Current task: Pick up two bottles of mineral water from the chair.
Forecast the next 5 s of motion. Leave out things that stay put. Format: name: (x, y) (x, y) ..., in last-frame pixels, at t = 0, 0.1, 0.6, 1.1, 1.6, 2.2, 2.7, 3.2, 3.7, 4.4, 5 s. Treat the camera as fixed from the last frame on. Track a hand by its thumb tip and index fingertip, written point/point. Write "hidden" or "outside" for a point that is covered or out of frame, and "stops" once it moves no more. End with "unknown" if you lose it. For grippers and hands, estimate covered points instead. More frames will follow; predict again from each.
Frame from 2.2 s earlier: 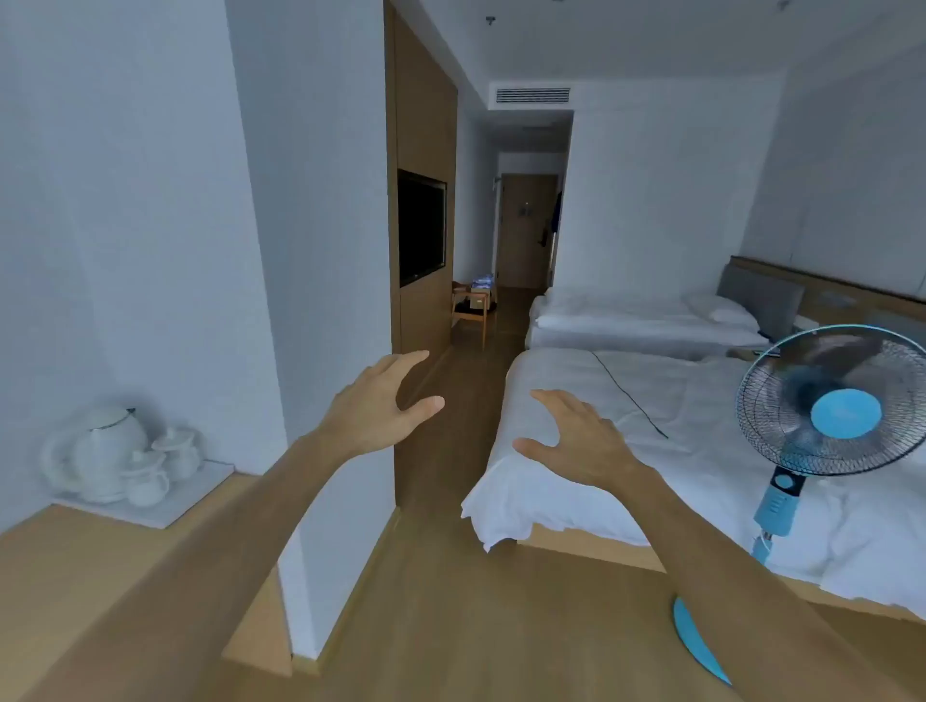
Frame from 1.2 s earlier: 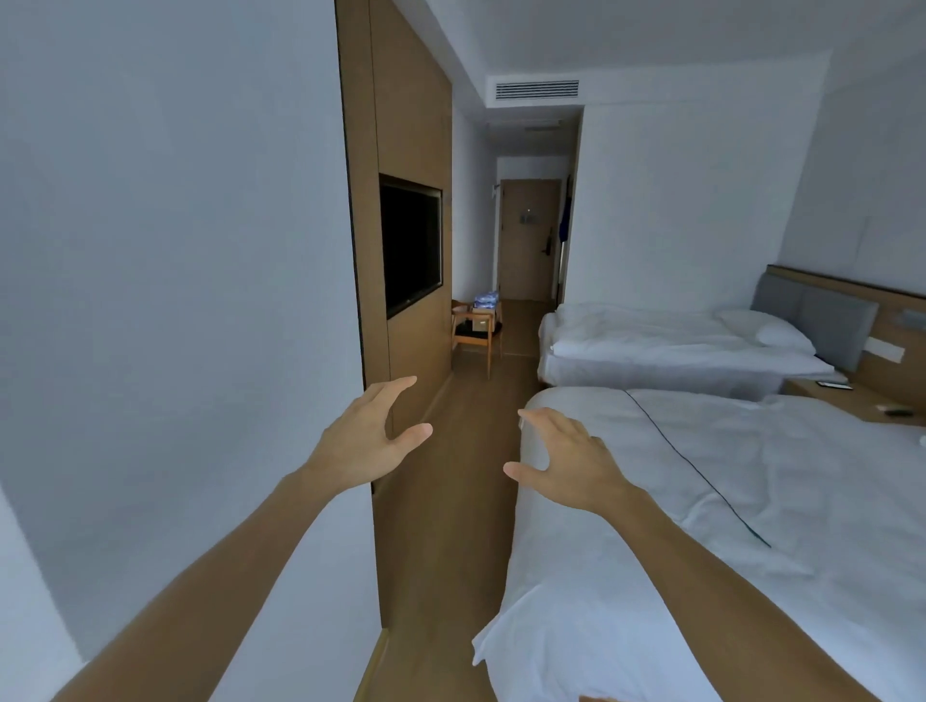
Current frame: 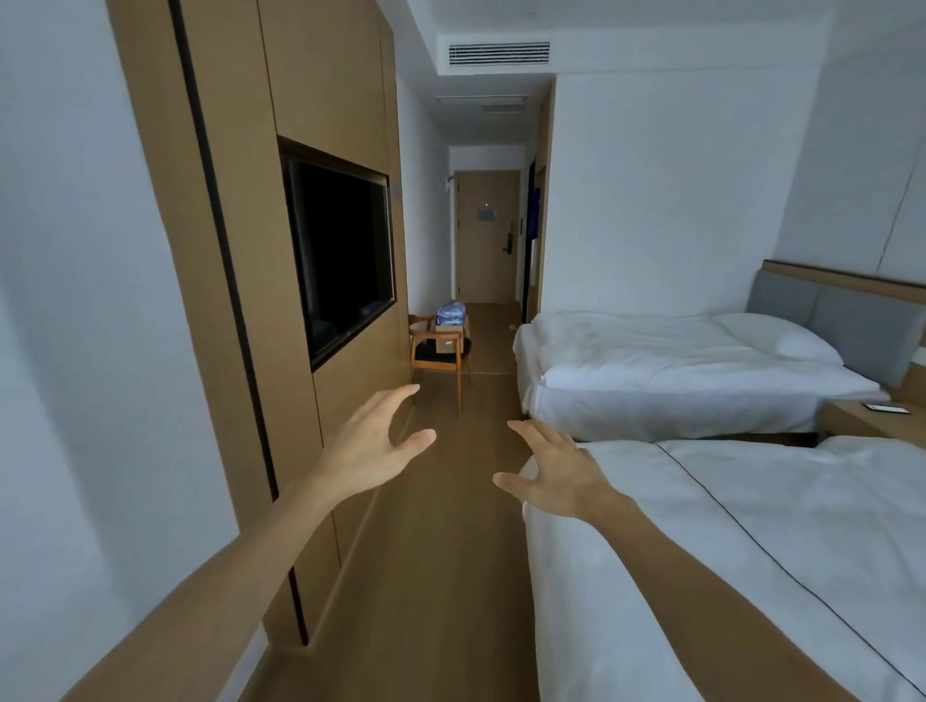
left hand: (434, 428)/(418, 380) (440, 395)/(426, 356) (439, 337)/(428, 315) (441, 302)/(434, 287) (455, 288)/(451, 275) (451, 278)/(447, 269) (455, 274)/(452, 268) (460, 274)/(456, 269) (450, 280)/(445, 279) (436, 296)/(433, 295) (444, 298)/(441, 298)
right hand: (494, 473)/(511, 419) (493, 441)/(507, 396) (483, 366)/(493, 341) (475, 326)/(485, 310) (478, 306)/(485, 292) (471, 291)/(475, 282) (471, 286)/(476, 278) (473, 278)/(474, 275) (462, 286)/(462, 282) (450, 310)/(446, 307) (440, 310)/(437, 313)

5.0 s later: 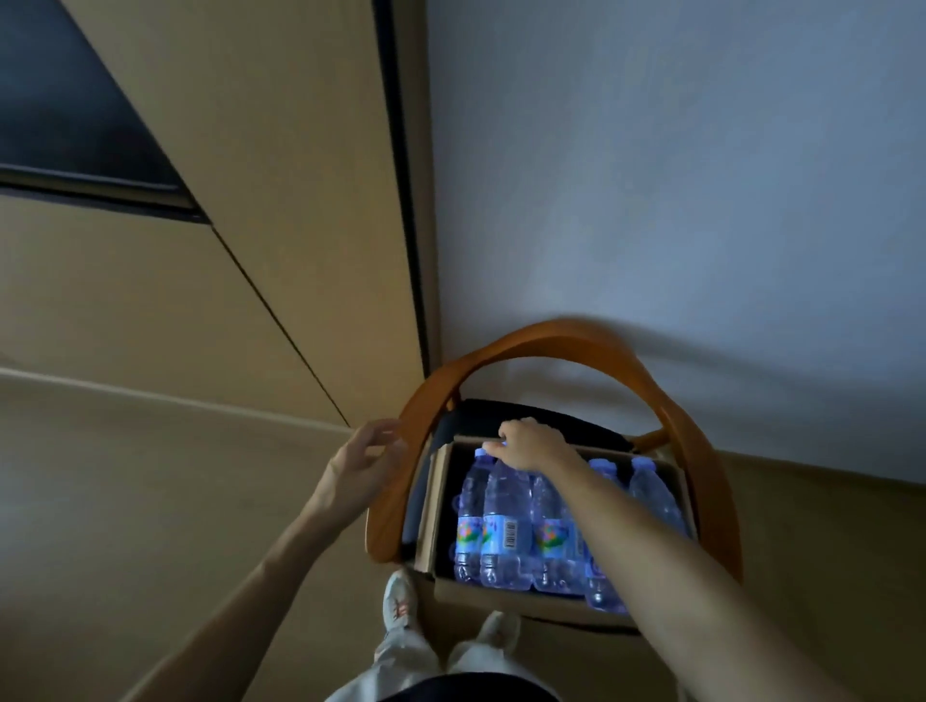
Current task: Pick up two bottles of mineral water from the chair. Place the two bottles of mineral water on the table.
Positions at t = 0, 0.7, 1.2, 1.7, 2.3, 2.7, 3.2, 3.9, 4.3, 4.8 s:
water bottle with blue label: (506, 522) (498, 503) (507, 447) (459, 431) (446, 406) (325, 380) outside outside outside hidden
water bottle with blue label: (554, 533) (554, 533) (554, 533) (557, 524) (554, 531) (474, 455) outside outside outside outside
left hand: (403, 441)/(404, 424) (475, 396)/(488, 411) (518, 368)/(547, 411) (448, 357)/(492, 389) (407, 331)/(468, 354) (245, 310)/(332, 323) outside unknown
right hand: (485, 445)/(505, 439) (492, 405)/(512, 418) (526, 351)/(539, 372) (541, 432)/(563, 439) (522, 436)/(545, 451) (435, 354)/(471, 360) outside outside outside outside

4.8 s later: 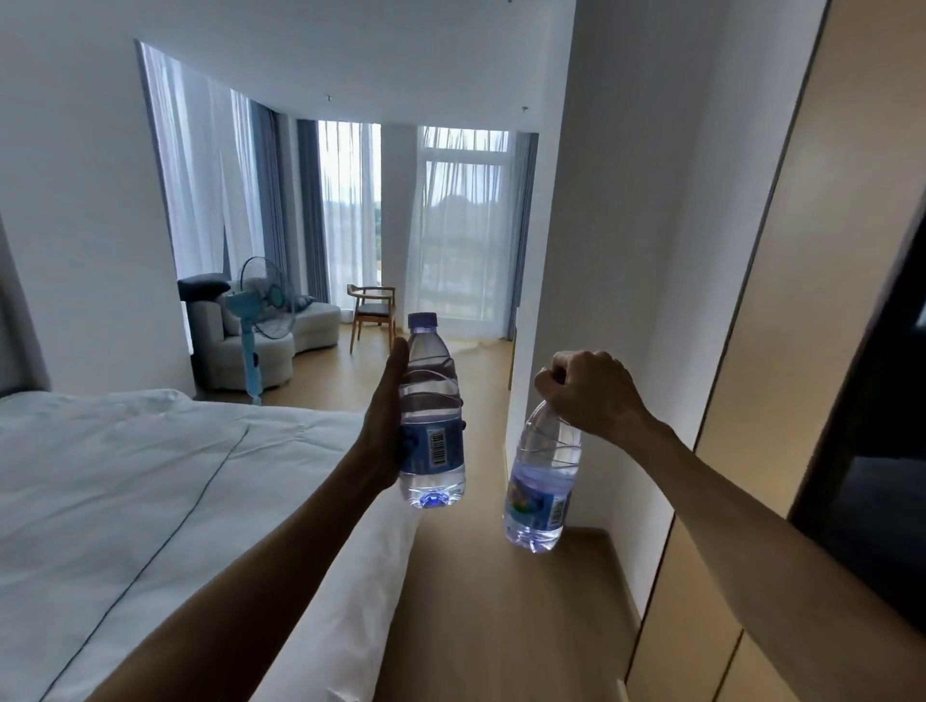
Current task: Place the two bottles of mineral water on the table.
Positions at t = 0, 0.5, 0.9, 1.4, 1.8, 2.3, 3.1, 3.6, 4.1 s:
water bottle with blue label: (430, 414) (443, 333) (452, 301) (435, 290) (434, 277) (441, 264) (447, 257) (466, 258) (482, 260)
water bottle with blue label: (544, 473) (505, 358) (495, 322) (468, 306) (461, 293) (461, 279) (464, 268) (481, 267) (496, 266)
left hand: (408, 350)/(456, 378) (429, 299)/(457, 317) (437, 277)/(461, 289) (425, 272)/(441, 281) (426, 262)/(439, 271) (434, 252)/(443, 260) (443, 247)/(450, 254) (462, 249)/(469, 256) (481, 251)/(486, 258)
right hand: (542, 373)/(560, 398) (505, 306)/(513, 317) (492, 282)/(498, 290) (466, 276)/(470, 283) (462, 266)/(465, 273) (461, 256)/(464, 261) (467, 252)/(470, 256) (483, 253)/(485, 258) (500, 256)/(502, 258)

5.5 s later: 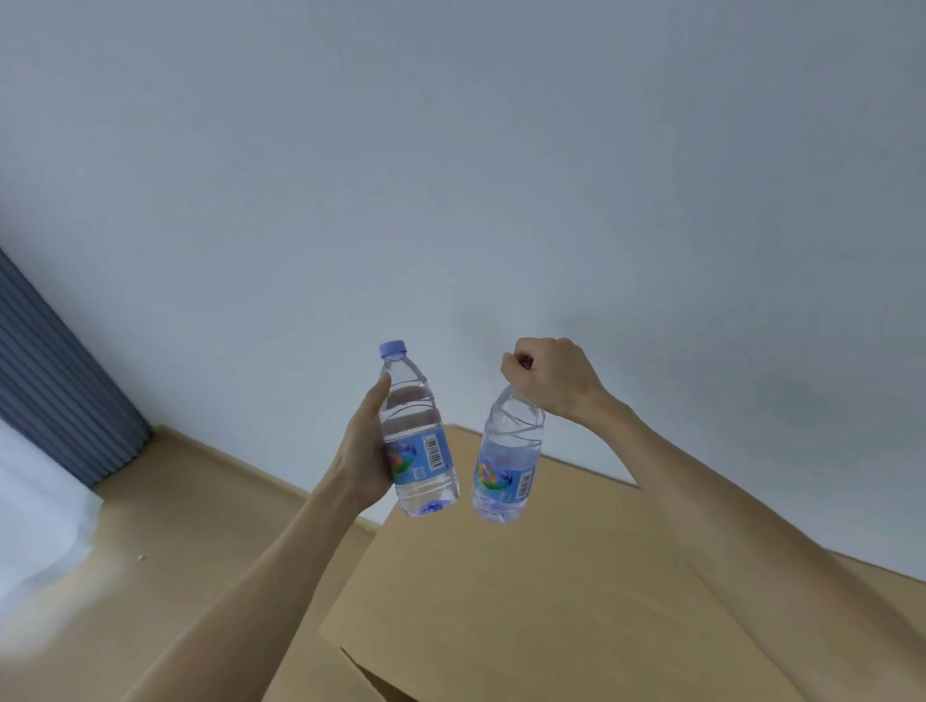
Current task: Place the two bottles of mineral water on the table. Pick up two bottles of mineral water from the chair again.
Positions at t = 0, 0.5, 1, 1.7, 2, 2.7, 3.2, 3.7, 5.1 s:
water bottle with blue label: (415, 433) (472, 426) (486, 411) (491, 417) (493, 420) (489, 410) (481, 410) (481, 410) hidden
water bottle with blue label: (509, 449) (536, 431) (525, 404) (517, 403) (527, 420) (526, 422) (522, 419) (522, 419) hidden
left hand: (401, 380)/(428, 401) (483, 409)/(469, 395) (495, 417)/(485, 387) (483, 431)/(473, 399) (474, 446)/(471, 434) (476, 428)/(473, 419) (526, 363)/(531, 354) (918, 470)/outside unknown
right hand: (512, 357)/(538, 377) (541, 368)/(555, 385) (525, 382)/(536, 388) (530, 391)/(540, 394) (527, 450)/(554, 415) (520, 453)/(530, 447) (593, 416)/(613, 403) outside unknown

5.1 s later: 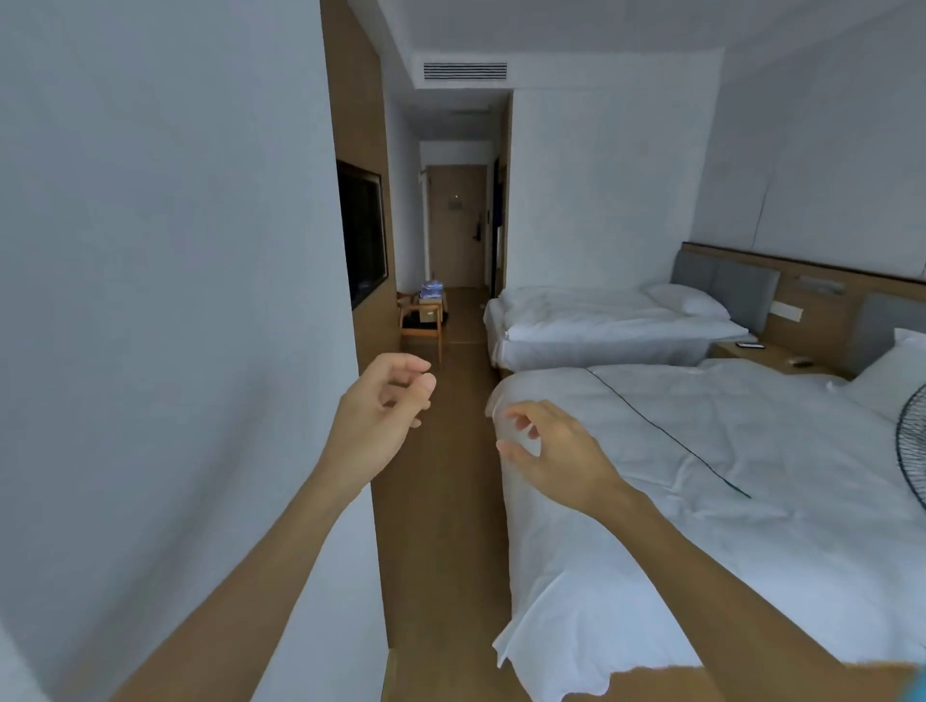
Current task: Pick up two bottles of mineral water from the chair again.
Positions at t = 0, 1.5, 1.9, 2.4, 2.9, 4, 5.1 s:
left hand: (427, 373)/(429, 366) (450, 272)/(449, 264) (453, 262)/(452, 255) (446, 258)/(445, 252) (446, 249)/(445, 244) (452, 248)/(451, 245) (443, 251)/(442, 250)
right hand: (501, 441)/(504, 415) (466, 297)/(470, 291) (466, 283)/(469, 278) (460, 276)/(461, 271) (458, 266)/(461, 263) (462, 260)/(463, 257) (453, 261)/(452, 260)

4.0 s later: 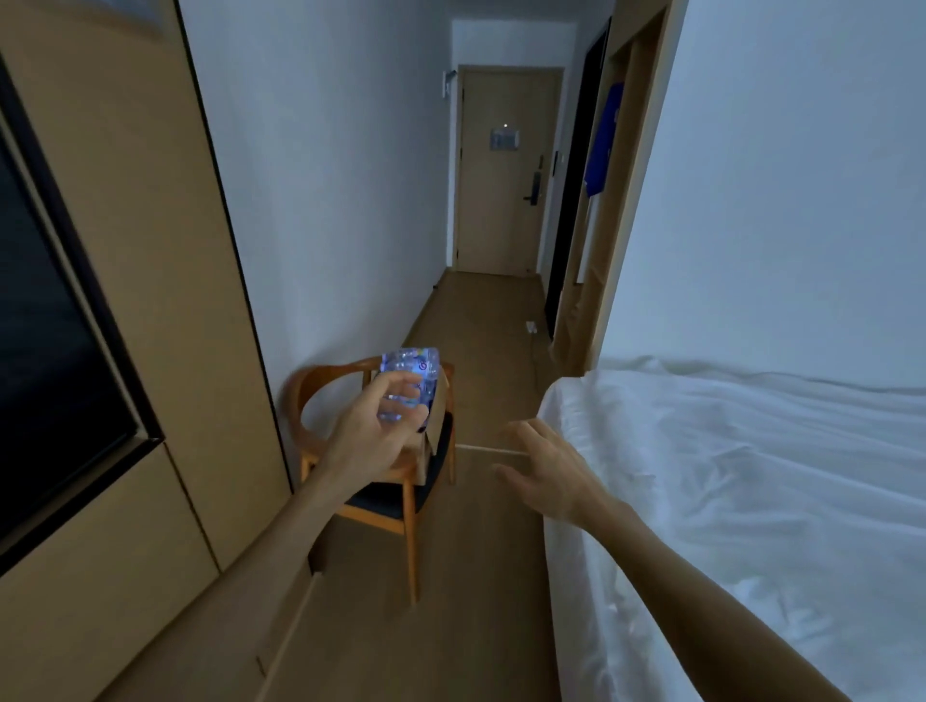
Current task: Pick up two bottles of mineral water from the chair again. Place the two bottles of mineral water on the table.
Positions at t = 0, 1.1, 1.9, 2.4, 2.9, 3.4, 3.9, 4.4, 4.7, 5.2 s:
water bottle with purple Ganten lettering: hidden (414, 368) (414, 368) (415, 370) (419, 375) (428, 376) (431, 369) (424, 354) (441, 347) (473, 357)
water bottle with blue label: hidden (414, 359) (414, 359) (414, 359) (415, 369) (417, 369) (417, 362) (403, 356) (409, 339) (392, 340)
left hand: (423, 408)/(422, 382) (436, 291)/(433, 285) (385, 327)/(381, 326) (390, 355)/(388, 360) (389, 365)/(386, 371) (393, 366)/(397, 375) (402, 363)/(408, 364) (398, 353)/(409, 344) (421, 332)/(429, 332) (459, 289)/(466, 304)
right hand: (491, 469)/(497, 434) (466, 322)/(464, 318) (409, 318)/(406, 317) (392, 340)/(387, 343) (386, 356)/(387, 362) (387, 359)/(392, 357) (390, 354)/(393, 351) (373, 343)/(375, 341) (376, 317)/(373, 322) (352, 296)/(349, 296)

